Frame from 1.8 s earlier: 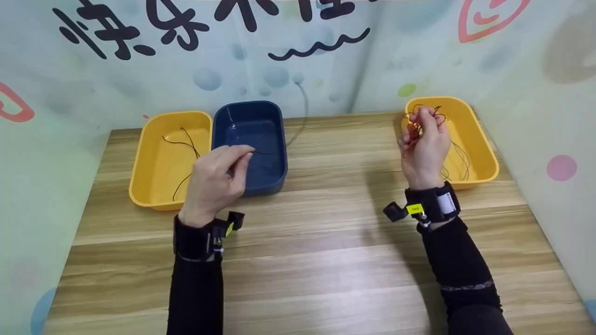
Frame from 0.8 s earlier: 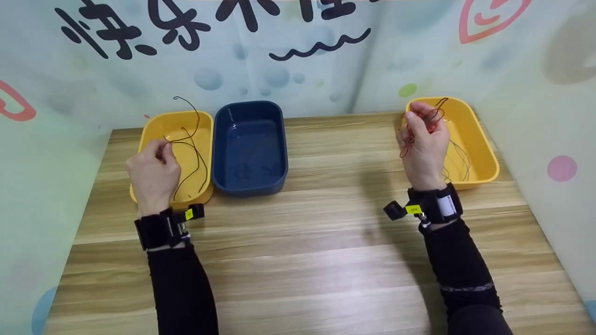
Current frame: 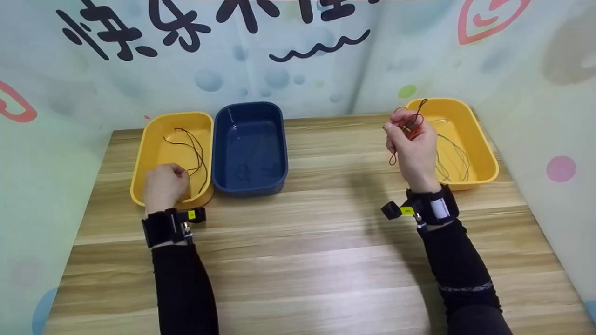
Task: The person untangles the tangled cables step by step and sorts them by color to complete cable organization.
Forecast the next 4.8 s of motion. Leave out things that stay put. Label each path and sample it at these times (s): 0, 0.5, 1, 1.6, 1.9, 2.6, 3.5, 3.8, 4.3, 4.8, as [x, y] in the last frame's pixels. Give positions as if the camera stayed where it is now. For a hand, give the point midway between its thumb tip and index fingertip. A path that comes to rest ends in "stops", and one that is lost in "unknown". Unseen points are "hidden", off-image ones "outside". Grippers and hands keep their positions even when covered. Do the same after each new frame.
tangled bundle of red and black cables: [410, 128] [403, 132] [398, 136] [376, 154] [356, 168] [354, 174] [358, 171] [359, 170] [356, 176] [355, 180]
thin red cable: hidden hidden hidden hidden hidden [328, 150] [321, 153] [313, 161] [303, 162] [297, 160]
left hand: [183, 169] [190, 170] [200, 138] [288, 147] [320, 165] [309, 160] [300, 159] [284, 154] [272, 147] [262, 143]
right hand: [387, 115] [380, 119] [374, 125] [354, 146] [337, 165] [332, 169] [337, 166] [337, 167] [335, 176] [334, 181]

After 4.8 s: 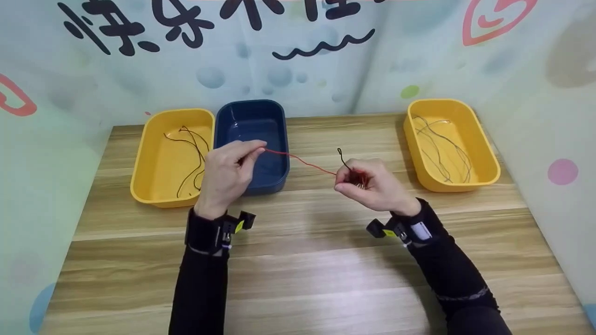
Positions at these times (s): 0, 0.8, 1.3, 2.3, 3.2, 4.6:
tangled bundle of red and black cables: [358, 180] [355, 187] [357, 187] [362, 173] [365, 163] [411, 140]
thin red cable: [300, 159] [297, 164] [297, 163] [293, 154] [295, 150] [227, 105]
left hand: [264, 141] [259, 139] [257, 139] [248, 133] unknown
right hand: [336, 181] [333, 189] [336, 187] [340, 168] [349, 156] [405, 118]

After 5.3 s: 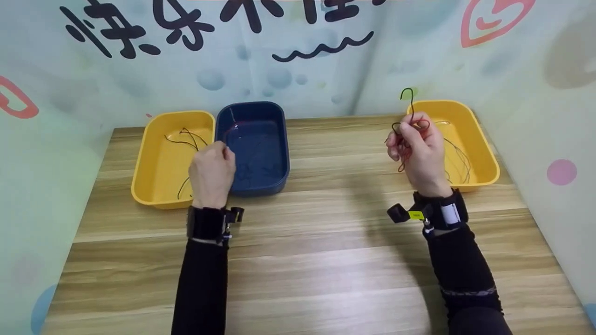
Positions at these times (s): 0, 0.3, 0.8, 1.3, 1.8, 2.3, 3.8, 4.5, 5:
tangled bundle of red and black cables: [406, 140] [406, 140] [404, 141] [402, 141] [400, 140] [395, 145] [346, 172] [360, 167] [361, 162]
thin red cable: [236, 128] [255, 145] [258, 149] [259, 142] stops
thin red cable: hidden hidden hidden hidden hidden hidden [335, 178] [339, 189] [341, 189]
thin black cable: hidden hidden hidden hidden hidden hidden [357, 144] [368, 137] [356, 140]
left hand: [224, 144] [243, 156] [253, 166] [255, 169] [256, 161] [275, 145] [331, 174] [321, 191] [332, 185]
right hand: [401, 118] [400, 118] [398, 119] [398, 118] [398, 117] [391, 121] [344, 154] [355, 144] [347, 149]

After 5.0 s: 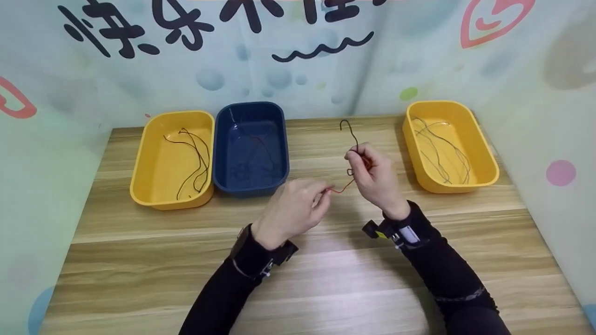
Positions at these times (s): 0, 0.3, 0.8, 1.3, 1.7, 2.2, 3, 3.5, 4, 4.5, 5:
tangled bundle of red and black cables: [361, 163] [359, 162] [361, 161] [360, 162] [354, 166] [351, 167] [348, 169] [354, 164] [359, 161] [367, 157] [375, 153]
thin red cable: [341, 190] [343, 191] [339, 186] [331, 179] [321, 178] [314, 170] [304, 160] [301, 157] [267, 121] [245, 106] [241, 119]
thin black cable: [356, 140] [353, 142] [354, 141] [356, 142] [349, 148] [343, 151] [336, 156] [343, 151] [350, 147] [360, 142] [368, 135]
left hand: [332, 186] [337, 192] [327, 187] [313, 178] [305, 170] [292, 157] [267, 146] [254, 142] [230, 135] [218, 131] [226, 131]
right hand: [347, 149] [344, 150] [345, 151] [345, 156] [338, 163] [336, 165] [335, 165] [342, 161] [346, 157] [353, 151] [359, 143]

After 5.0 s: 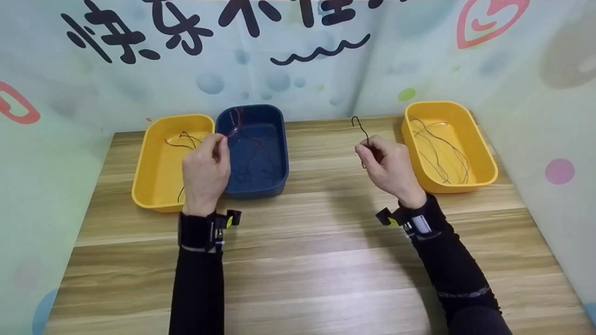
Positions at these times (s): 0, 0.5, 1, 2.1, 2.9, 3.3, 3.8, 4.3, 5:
thin red cable: [238, 121] [251, 134] [255, 149] [251, 143] stops
thin black cable: [366, 136] [368, 136] [368, 136] [358, 145] [326, 178] [319, 172] [311, 163] [303, 161] [299, 159]
left hand: [225, 133] [247, 151] [251, 163] [274, 144] [317, 171] [307, 166] [279, 151] [265, 145] [252, 141]
right hand: [357, 144] [358, 143] [359, 143] [352, 154] [330, 184] [329, 178] [336, 170] [335, 172] [344, 171]

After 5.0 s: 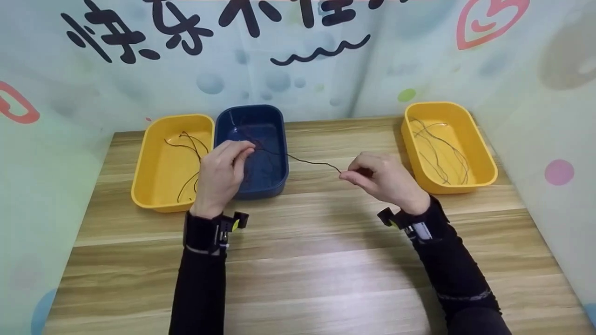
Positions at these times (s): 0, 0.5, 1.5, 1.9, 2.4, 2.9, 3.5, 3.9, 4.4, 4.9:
tangled bundle of red and black cables: hidden hidden hidden hidden hidden hidden hidden [384, 169] [363, 179] [350, 189]
thin black cable: [299, 159] [303, 149] [223, 123] [189, 97] [161, 124] [169, 137] [181, 158] [177, 162] [169, 169] [169, 169]
left hand: [252, 141] [245, 141] [186, 131] [147, 131] [127, 152] [145, 159] [157, 158] [193, 133] [314, 166] [344, 190]
right hand: [344, 171] [359, 154] [370, 142] [371, 141] [371, 140] [371, 139] [371, 138] [371, 137] [364, 149] [353, 158]

